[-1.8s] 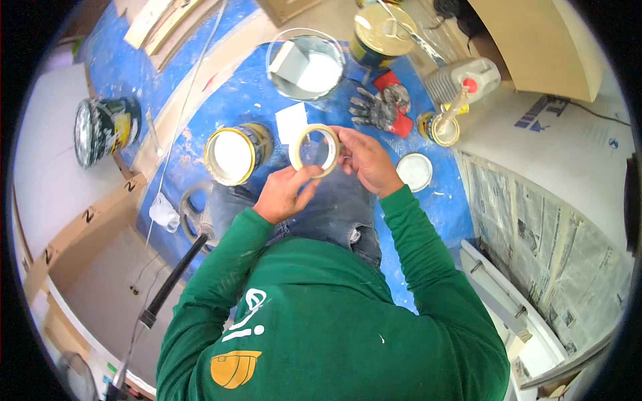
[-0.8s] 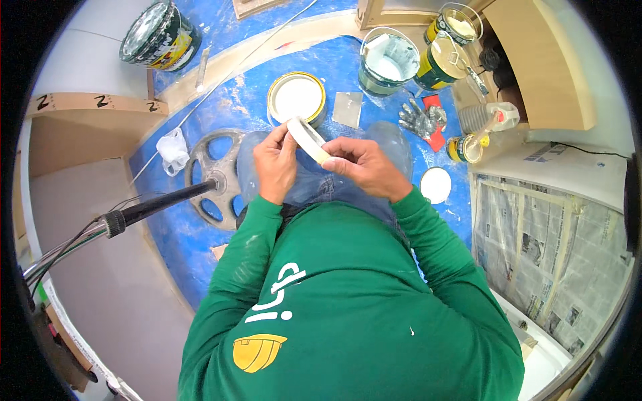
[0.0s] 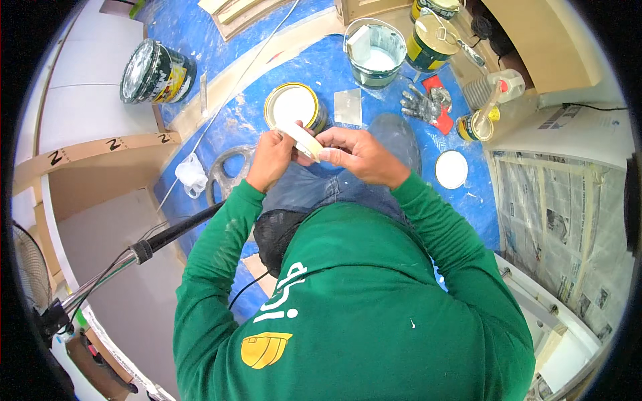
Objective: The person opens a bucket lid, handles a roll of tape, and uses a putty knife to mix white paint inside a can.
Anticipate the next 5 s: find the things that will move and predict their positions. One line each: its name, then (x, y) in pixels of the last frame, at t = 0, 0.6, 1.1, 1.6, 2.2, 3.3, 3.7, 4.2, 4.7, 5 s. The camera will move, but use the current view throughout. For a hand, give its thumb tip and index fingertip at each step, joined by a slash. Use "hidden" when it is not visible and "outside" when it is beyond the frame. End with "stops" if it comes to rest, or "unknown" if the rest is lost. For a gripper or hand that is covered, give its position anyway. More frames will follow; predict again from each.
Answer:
roll of masking tape: (301, 139) (301, 155) (327, 193) (331, 199) (331, 200) (302, 150) (290, 88) (286, 80) stops
left hand: (300, 128)/(310, 133) (292, 145)/(303, 143) (315, 180)/(308, 173) (302, 176)/(306, 186) (289, 181)/(307, 188) (278, 141)/(281, 144) (250, 117)/(255, 120) (268, 134)/(275, 135) (277, 133)/(282, 134) (270, 132)/(275, 134)
right hand: (321, 155)/(312, 150) (321, 173)/(313, 166) (332, 165)/(327, 179) (333, 168)/(327, 186) (334, 168)/(327, 187) (301, 168)/(299, 152) (280, 84)/(279, 81) (268, 87)/(273, 85) stops

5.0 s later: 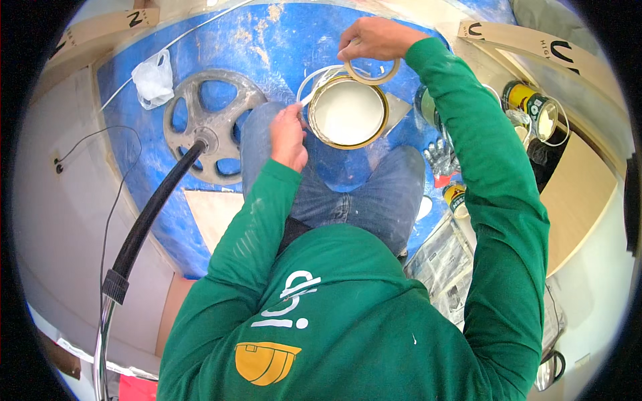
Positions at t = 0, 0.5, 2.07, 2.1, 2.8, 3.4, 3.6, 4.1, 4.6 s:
roll of masking tape: (371, 62) (367, 156) (321, 146) (321, 146) (325, 146) (326, 147) (325, 147) (326, 147) (319, 151)
left hand: (297, 102)/(301, 107) (312, 94)/(303, 93) (307, 93)/(300, 88) (306, 93)/(300, 88) (302, 96)/(295, 92) (303, 96)/(294, 93) (302, 96)/(294, 92) (301, 98)/(296, 98) (320, 87)/(316, 81)
right hand: (343, 56)/(349, 51) (362, 136)/(357, 132) (316, 159)/(319, 133) (317, 159)/(319, 133) (320, 162)/(322, 134) (322, 161)/(321, 134) (322, 162)/(322, 134) (322, 163)/(321, 134) (308, 157)/(318, 126)

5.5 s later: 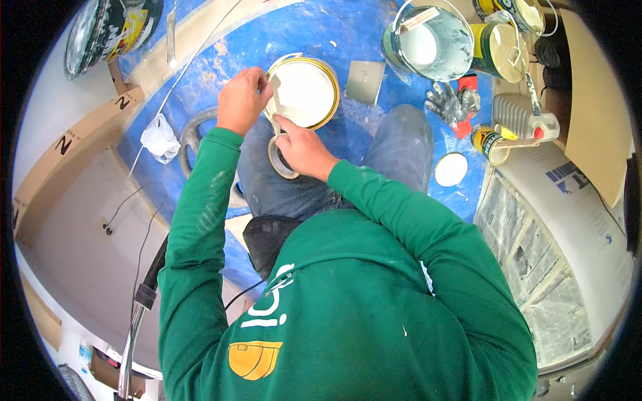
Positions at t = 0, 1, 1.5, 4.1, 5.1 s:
roll of masking tape: (285, 156) (303, 152) (329, 144) hidden hidden
left hand: (268, 86)/(260, 83) (265, 96)/(245, 88) (279, 111)/(281, 100) unknown
right hand: (280, 137)/(278, 118) (285, 126)/(279, 115) (338, 156)/(320, 121) (366, 81)/(360, 84) (306, 116)/(300, 111)

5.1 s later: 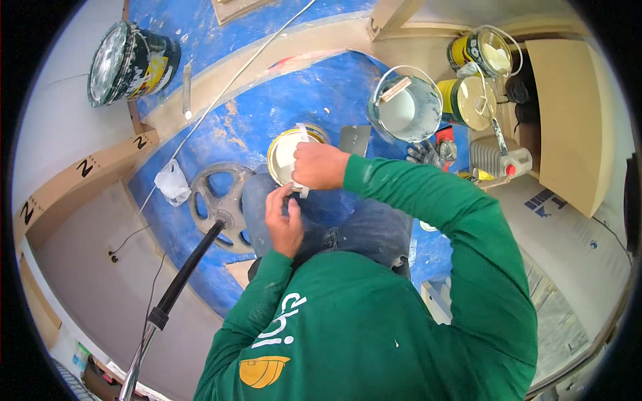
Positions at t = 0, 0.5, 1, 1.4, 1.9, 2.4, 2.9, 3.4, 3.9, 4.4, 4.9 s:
open yellow and green can of white paint: (296, 156) (324, 184) (371, 249) (362, 225) (367, 161) (371, 136) (375, 131) (380, 132) (373, 126) (368, 130) (361, 134)
left hand: (290, 200)/(285, 185) (265, 160)/(299, 154) (289, 194)/(335, 186) (296, 197)/(325, 190) (312, 175)/(327, 173) (303, 164)/(309, 166) (299, 144)/(307, 148) (321, 141)/(311, 124) (318, 124)/(318, 121) (327, 116)/(328, 128) (320, 115)/(315, 113)
right hand: (305, 178)/(300, 173) (321, 235)/(311, 233) outside (379, 306)/(372, 306) (384, 195)/(389, 185) (385, 178)/(393, 174) (388, 161)/(397, 153) (382, 155)/(389, 134) (350, 156)/(358, 126) (341, 165)/(344, 148) (338, 163)/(345, 139)

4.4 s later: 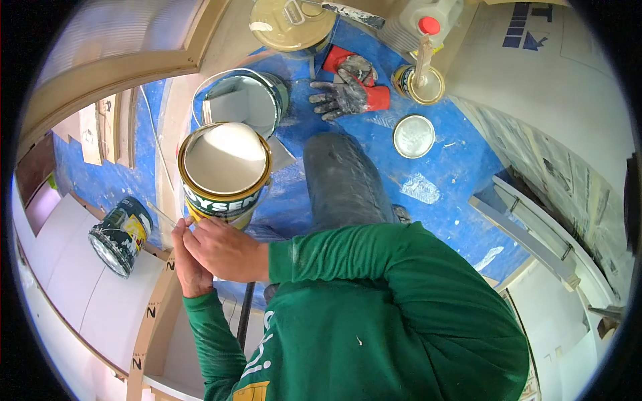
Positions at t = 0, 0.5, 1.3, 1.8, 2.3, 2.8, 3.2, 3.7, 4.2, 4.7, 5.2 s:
flat rectangular metal putty knife: (281, 154) (281, 154) (281, 154) (281, 154) (288, 170) (298, 192) (347, 157) (341, 153) stops
right hand: (200, 255)/(194, 241) (200, 253)/(192, 231) (210, 272)/(210, 261) (259, 184)/(259, 179) (258, 162)/(259, 158) (315, 182)/(306, 162) (359, 167)/(348, 162) (353, 164)/(345, 161) stops

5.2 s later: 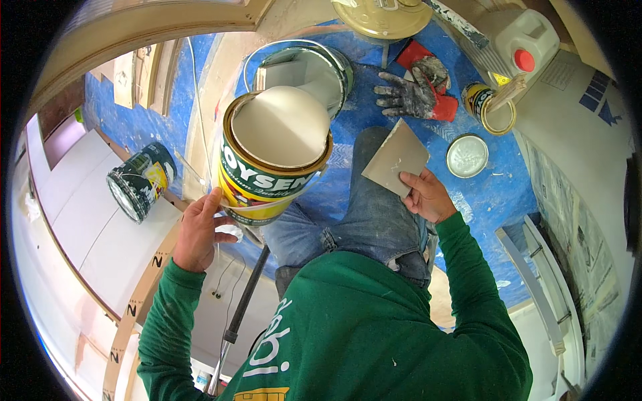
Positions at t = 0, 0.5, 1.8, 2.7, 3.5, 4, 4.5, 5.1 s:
open yellow and green can of white paint: (274, 156) (274, 157) (275, 156) (275, 154) (277, 152) (281, 150) (294, 149) (316, 145)
flat rectangular metal putty knife: (395, 157) (395, 158) (372, 164) (333, 147) (302, 110) (311, 80) (329, 78) (352, 68)
left hand: (215, 189)/(230, 195) (215, 188)/(231, 196) (218, 190)/(233, 196) (222, 188)/(239, 190) (224, 183)/(241, 188) (233, 182)/(247, 185) (251, 181)/(262, 179) (279, 164)/(287, 158)
right hand: (404, 173)/(398, 169) (404, 173)/(396, 171) (385, 177)/(373, 151) (365, 162)/(351, 141) (330, 136)/(327, 126) (325, 96)/(342, 90) (326, 93)/(354, 81) (333, 86)/(345, 91)

